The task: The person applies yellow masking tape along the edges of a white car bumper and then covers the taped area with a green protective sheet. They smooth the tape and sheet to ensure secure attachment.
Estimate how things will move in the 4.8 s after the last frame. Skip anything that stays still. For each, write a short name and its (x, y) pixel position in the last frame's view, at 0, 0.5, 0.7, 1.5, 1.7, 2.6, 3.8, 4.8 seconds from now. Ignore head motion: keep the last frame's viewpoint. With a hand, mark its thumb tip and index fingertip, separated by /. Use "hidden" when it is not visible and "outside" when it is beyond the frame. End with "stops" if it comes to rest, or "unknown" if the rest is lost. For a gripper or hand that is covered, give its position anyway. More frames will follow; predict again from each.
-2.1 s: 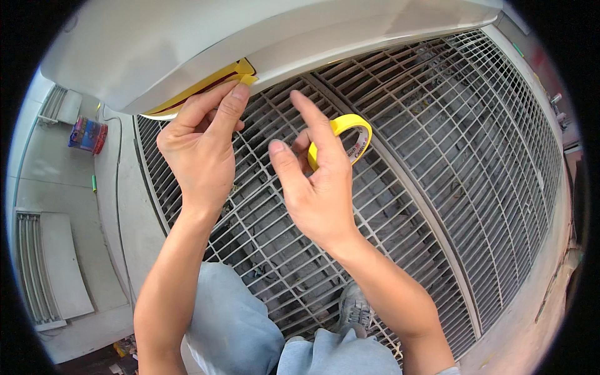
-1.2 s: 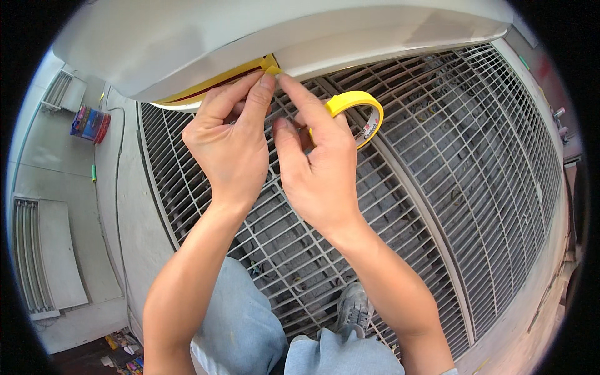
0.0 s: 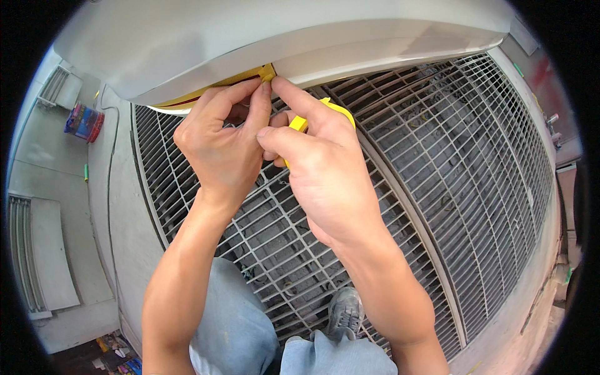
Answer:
yellow masking tape roll: (314, 124) (310, 126) (301, 126) (338, 153) (336, 153) (357, 160) (281, 167) hidden
short yellow tape piece: (267, 73) (267, 73) (264, 71) (265, 72) (264, 72) (263, 72) (287, 73) hidden
long yellow tape strip: hidden hidden hidden hidden hidden hidden (224, 156) (205, 90)
left hand: (264, 88)/(257, 82) (264, 88)/(255, 86) (264, 86)/(253, 81) (270, 77)/outside (266, 71)/outside (263, 72)/outside (204, 139)/(202, 142) (183, 97)/(142, 104)
right hand: (260, 136)/(266, 89) (267, 125)/(257, 105) (272, 125)/(258, 105) (283, 149)/(281, 136) (284, 150)/(279, 141) (308, 157)/(297, 152) (277, 180)/(270, 144) (307, 81)/(324, 85)

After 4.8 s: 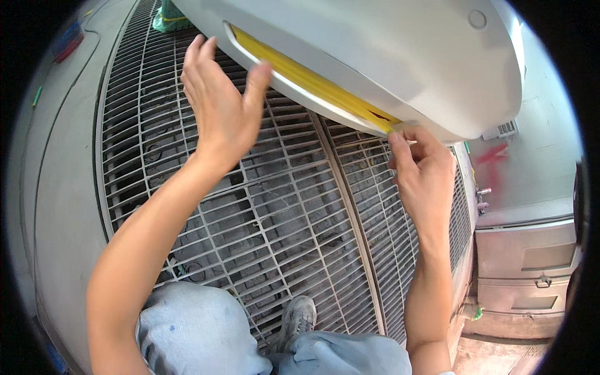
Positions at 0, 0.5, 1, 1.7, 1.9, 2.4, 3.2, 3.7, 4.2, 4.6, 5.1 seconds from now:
yellow masking tape roll: hidden hidden (357, 187) (352, 170) (373, 177) (383, 150) (382, 148) (385, 147) (392, 153) stops
long yellow tape strip: (314, 82) (367, 108) (352, 102) stops
short yellow tape piece: hidden hidden hidden (357, 142) (364, 151) (396, 120) (394, 115) (396, 115) (389, 115) (390, 117) (385, 122)
left hand: (275, 68)/(211, 37) (368, 106)/(375, 24) (380, 147)/(409, 91) (343, 129)/(334, 132) (351, 125)/(342, 130) (374, 104)/(460, 69) (373, 104)/(451, 64) (375, 99)/(451, 77) (347, 124)/(405, 84) (332, 135)/(378, 94) (331, 126)/(372, 93)
right hand: (397, 137)/(397, 141) (395, 125)/(390, 129) (363, 180)/(360, 157) (363, 160)/(335, 154) (360, 155)/(349, 150) (387, 117)/(368, 110) (385, 112)/(368, 105) (387, 111)/(367, 103) (389, 110)/(366, 106) (387, 110)/(361, 115) (384, 110)/(358, 118)

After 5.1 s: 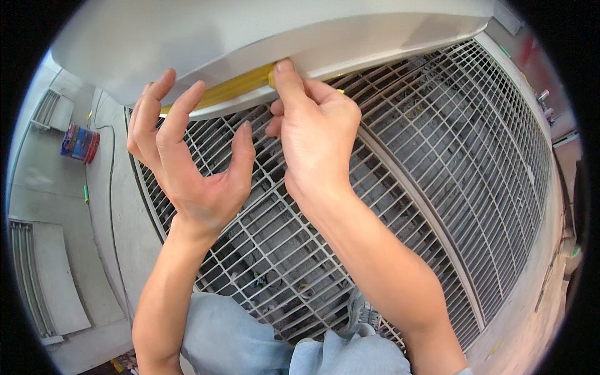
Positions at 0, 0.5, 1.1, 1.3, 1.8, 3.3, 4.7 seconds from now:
yellow masking tape roll: (339, 92) (361, 110) (363, 98) (361, 90) (333, 125) (356, 109) (331, 156)
left hand: (229, 124)/(198, 84) (291, 85)/(286, 98) (269, 86)/(249, 107) (258, 94)/(241, 119) (258, 86)/(213, 35) (266, 76)/(268, 3) (281, 173)/(273, 159)
right hand: (278, 63)/(268, 90) (308, 88)/(304, 101) (301, 86)/(304, 98) (299, 80)/(305, 93) (292, 105)/(295, 123) (297, 113)/(290, 102) (304, 179)/(305, 122)

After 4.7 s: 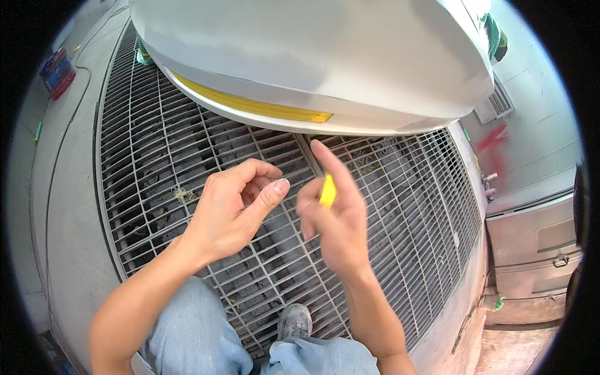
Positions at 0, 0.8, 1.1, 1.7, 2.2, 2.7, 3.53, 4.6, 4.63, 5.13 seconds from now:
yellow masking tape roll: (327, 191) (292, 219) (323, 181) (345, 172) (345, 168) (345, 162) (340, 162) (211, 217) (207, 216) (187, 193)
small yellow tape scrap: hidden (287, 218) (292, 165) (305, 114) (306, 116) (306, 113) (307, 113) hidden hidden hidden
left hand: (285, 192)/(276, 177) (278, 218)/(267, 214) (285, 165)/(280, 161) (300, 121)/(294, 113) (300, 125)/(295, 116) (295, 122)/(290, 113) (297, 122)/(292, 114) (202, 201)/(198, 197) (197, 197)/(192, 194) (155, 135)/(143, 135)
right hand: (305, 202)/(313, 158) (290, 227)/(290, 212) (323, 176)/(318, 174) (295, 175)/(318, 136) (303, 174)/(314, 133) (300, 171)/(315, 128) (299, 168)/(307, 124) (197, 217)/(217, 176) (193, 215)/(211, 177) (193, 165)/(191, 169)

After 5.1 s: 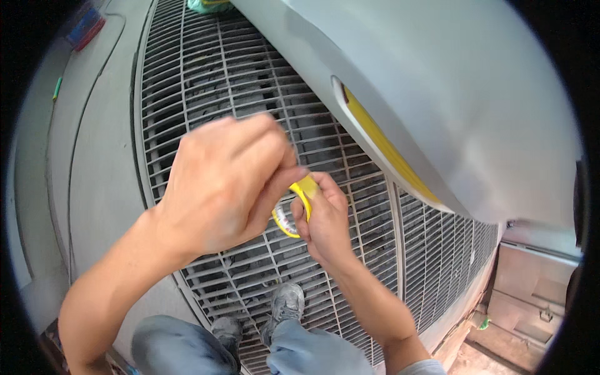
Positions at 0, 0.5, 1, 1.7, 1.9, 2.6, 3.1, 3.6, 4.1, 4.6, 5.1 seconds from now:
yellow masking tape roll: (292, 212) (348, 203) (346, 183) (343, 165) (345, 164) (339, 164) (323, 166) (328, 164) (332, 167) (370, 159) (332, 162)
short yellow tape piece: (306, 185) (357, 171) (356, 133) (354, 110) (355, 107) (360, 105) (358, 102) (361, 101) (362, 103) (367, 105) (360, 102)
left hand: (290, 168)/(271, 166) (328, 148)/(334, 158) (336, 136)/(332, 142) (335, 123)/(335, 128) (336, 124)/(335, 128) (338, 123)/(332, 122) (340, 124)/(334, 119) (341, 120)/(336, 115) (342, 121)/(339, 115) (340, 115)/(340, 112) (340, 114)/(339, 112)
right hand: (303, 182)/(295, 182) (296, 221)/(348, 178) (366, 140)/(366, 141) (364, 115)/(361, 119) (369, 111)/(362, 117) (383, 112)/(364, 111) (382, 107)/(359, 107) (388, 107)/(364, 104) (387, 107)/(362, 110) (399, 120)/(363, 116) (379, 112)/(358, 117)

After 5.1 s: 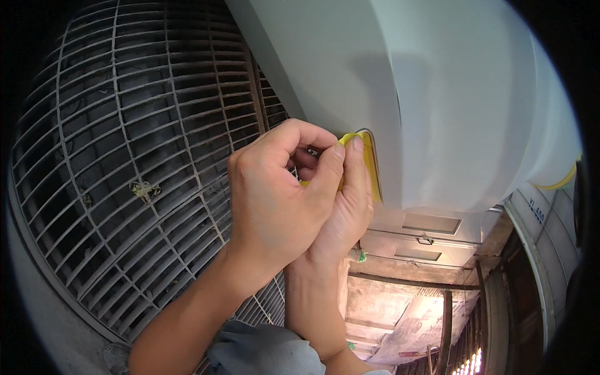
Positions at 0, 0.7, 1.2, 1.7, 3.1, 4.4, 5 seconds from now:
yellow masking tape roll: (306, 184) (327, 184) (320, 188) (320, 191) (324, 187) (325, 188) (323, 195)
short yellow tape piece: (350, 138) (341, 144) (340, 145) (339, 150) (348, 133) (348, 138) (346, 138)
left hand: (337, 149)/(331, 144) (315, 139)/(308, 135) (318, 115)/(310, 113) (327, 121)/(322, 107) (337, 121)/(347, 114) (334, 128)/(336, 113) (333, 133)/(331, 121)
right hand: (359, 147)/(336, 145) (365, 143)/(346, 144) (369, 142)/(346, 142) (363, 142)/(341, 148) (344, 141)/(328, 149) (338, 143)/(332, 151) (338, 150)/(329, 154)

